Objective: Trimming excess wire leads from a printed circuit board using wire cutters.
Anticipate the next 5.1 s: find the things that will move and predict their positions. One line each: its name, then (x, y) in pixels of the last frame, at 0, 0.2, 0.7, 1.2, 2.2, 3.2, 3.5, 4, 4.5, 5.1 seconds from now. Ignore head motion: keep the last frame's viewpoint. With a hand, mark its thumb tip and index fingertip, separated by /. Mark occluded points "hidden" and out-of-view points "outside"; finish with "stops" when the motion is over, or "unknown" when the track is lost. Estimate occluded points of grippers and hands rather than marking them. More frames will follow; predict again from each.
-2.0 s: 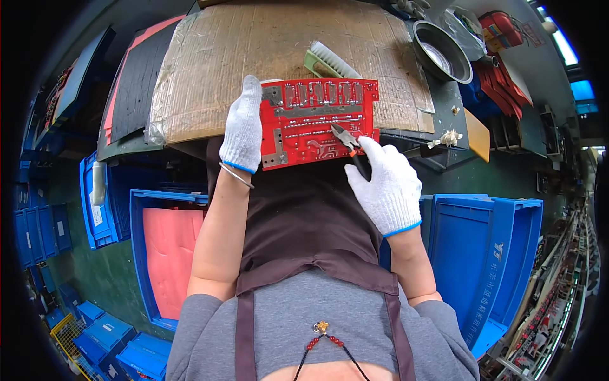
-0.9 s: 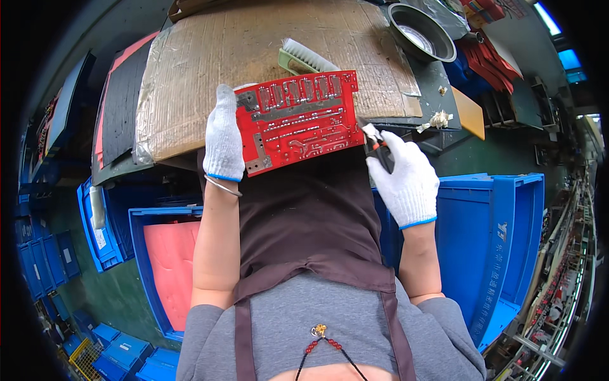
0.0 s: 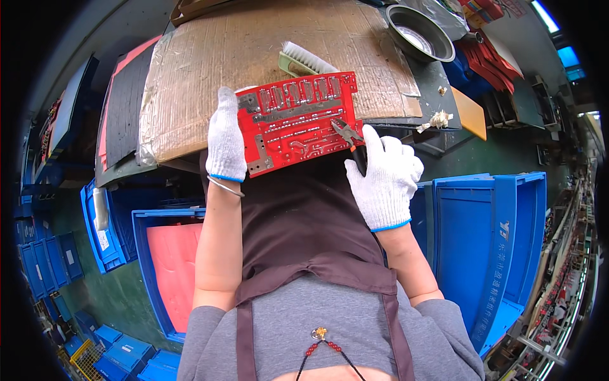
black-handled wire cutters: (354, 143) (354, 142) (355, 143) (354, 143) (360, 146) (364, 120) (362, 121) (363, 121) (367, 123) (332, 205)
right hand: (351, 163)/(366, 129) (351, 163)/(365, 129) (353, 164)/(366, 131) (354, 160)/(367, 131) (355, 160)/(362, 136) (381, 127)/(358, 105) (377, 128)/(354, 108) (381, 126)/(358, 105) (385, 124)/(364, 106) (337, 232)/(325, 198)

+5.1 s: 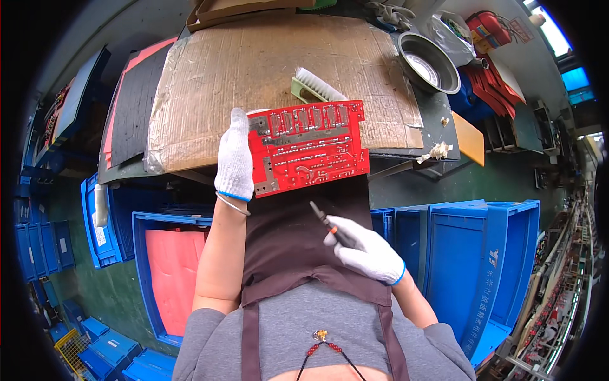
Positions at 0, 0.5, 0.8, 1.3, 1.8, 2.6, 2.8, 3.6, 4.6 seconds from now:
black-handled wire cutters: (332, 228) (369, 153) (396, 153) (393, 154) (358, 158) (330, 154) (349, 151) (339, 149) (337, 151)
right hand: (335, 254)/(325, 220) (366, 182)/(379, 141) (390, 177)/(402, 147) (390, 180)/(401, 147) (360, 188)/(365, 147) (340, 185)/(340, 144) (353, 182)/(356, 141) (349, 180)/(347, 138) (343, 177)/(347, 138)

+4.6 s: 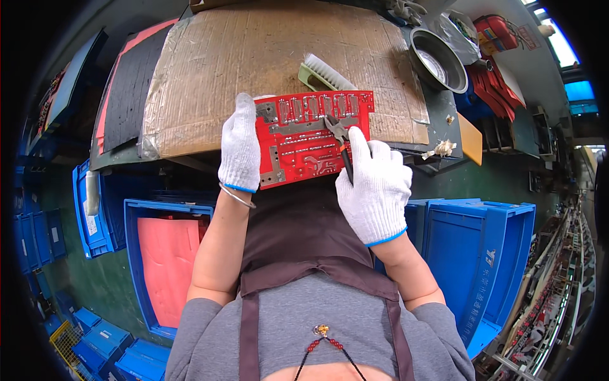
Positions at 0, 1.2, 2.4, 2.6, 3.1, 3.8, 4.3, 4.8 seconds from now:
black-handled wire cutters: (344, 142) (365, 143) (359, 119) (350, 122) (330, 134) (330, 135) (323, 137) (337, 133)
right hand: (349, 169)/(355, 129) (365, 171)/(376, 132) (359, 149)/(356, 114) (358, 148)/(357, 110) (343, 160)/(332, 120) (349, 160)/(334, 120) (341, 161)/(330, 121) (340, 158)/(338, 126)

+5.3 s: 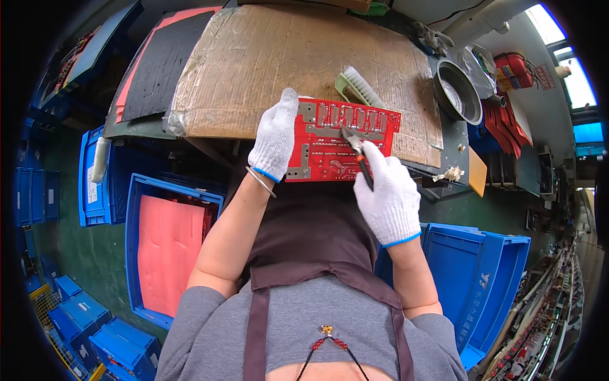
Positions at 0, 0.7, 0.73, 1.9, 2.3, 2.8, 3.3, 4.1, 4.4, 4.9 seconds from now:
black-handled wire cutters: (360, 153) (420, 157) (420, 157) (399, 140) (314, 125) (423, 164) (394, 162) (398, 163) (364, 161) (380, 172)
left hand: (284, 90)/(311, 107) (278, 89)/(304, 105) (278, 89)/(303, 105) (279, 90)/(305, 105) (266, 90)/(298, 108) (302, 88)/(317, 102) (338, 88)/(345, 99) (296, 87)/(313, 99) stops
right hand: (360, 177)/(366, 147) (410, 172)/(425, 152) (410, 172)/(426, 152) (387, 154)/(400, 131) (321, 148)/(326, 115) (419, 161)/(420, 148) (388, 168)/(390, 148) (383, 179)/(404, 150) (363, 183)/(376, 150) (373, 193)/(388, 163)

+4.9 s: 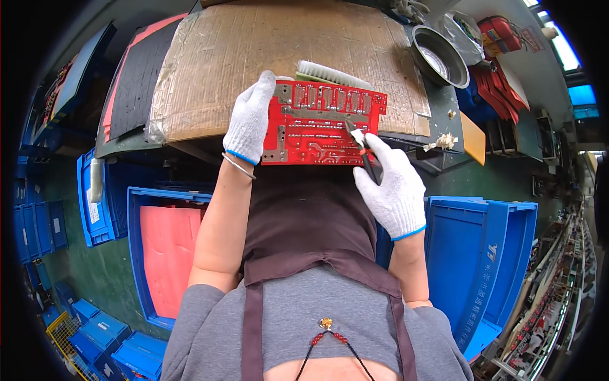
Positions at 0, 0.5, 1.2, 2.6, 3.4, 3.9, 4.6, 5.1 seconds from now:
red printed circuit board: (323, 124) (321, 125) (323, 126) (239, 5) (231, 10) (251, 7) stops
black-handled wire cutters: (364, 148) (367, 147) (365, 145) (482, 198) (489, 211) (520, 289) (534, 288) (543, 287)
red printed circuit board with black wires: hidden hidden hidden hidden hidden (489, 294) (459, 288) (533, 271)
left hand: (262, 74)/(285, 84) (263, 74)/(287, 85) (264, 74)/(289, 86) (190, 0)/(210, 3) (189, 3)/(195, 4) (180, 9)/(181, 9) (138, 37)/(140, 35) (173, 4)/outside
right hand: (360, 170)/(371, 137) (359, 169)/(373, 137) (362, 167)/(370, 135) (471, 208)/(483, 194) (477, 218)/(490, 206) (509, 289)/(518, 289) (458, 274)/(458, 280) (537, 275)/(538, 276)

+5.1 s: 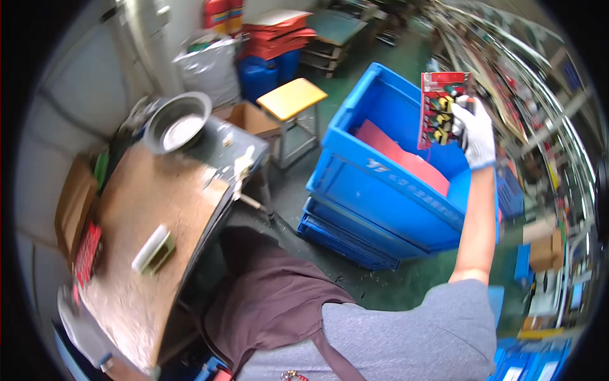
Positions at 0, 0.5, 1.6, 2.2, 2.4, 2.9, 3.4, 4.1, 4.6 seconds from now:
black-handled wire cutters: (470, 101) (159, 220) (192, 196) (206, 215) (219, 230) (276, 169) (275, 171) (201, 186) (170, 206)
red printed circuit board with black wires: (443, 108) (130, 222) (141, 234) (146, 240) (154, 252) (155, 271) (154, 268) (166, 233) (167, 234)
left hand: (67, 302)/(59, 289) (106, 251)/(98, 236) (107, 241)/(110, 237) (113, 248)/(116, 244) (119, 263)/(122, 254) (121, 282)/(118, 265) (114, 278)/(120, 260) (139, 233)/(135, 228) (142, 233)/(137, 227)
right hand: (450, 104)/(453, 101) (150, 254)/(140, 237) (212, 194)/(173, 181) (214, 218)/(191, 211) (230, 246)/(216, 243) (275, 191)/(268, 185) (282, 181)/(273, 166) (210, 188)/(177, 172) (180, 213)/(150, 202)

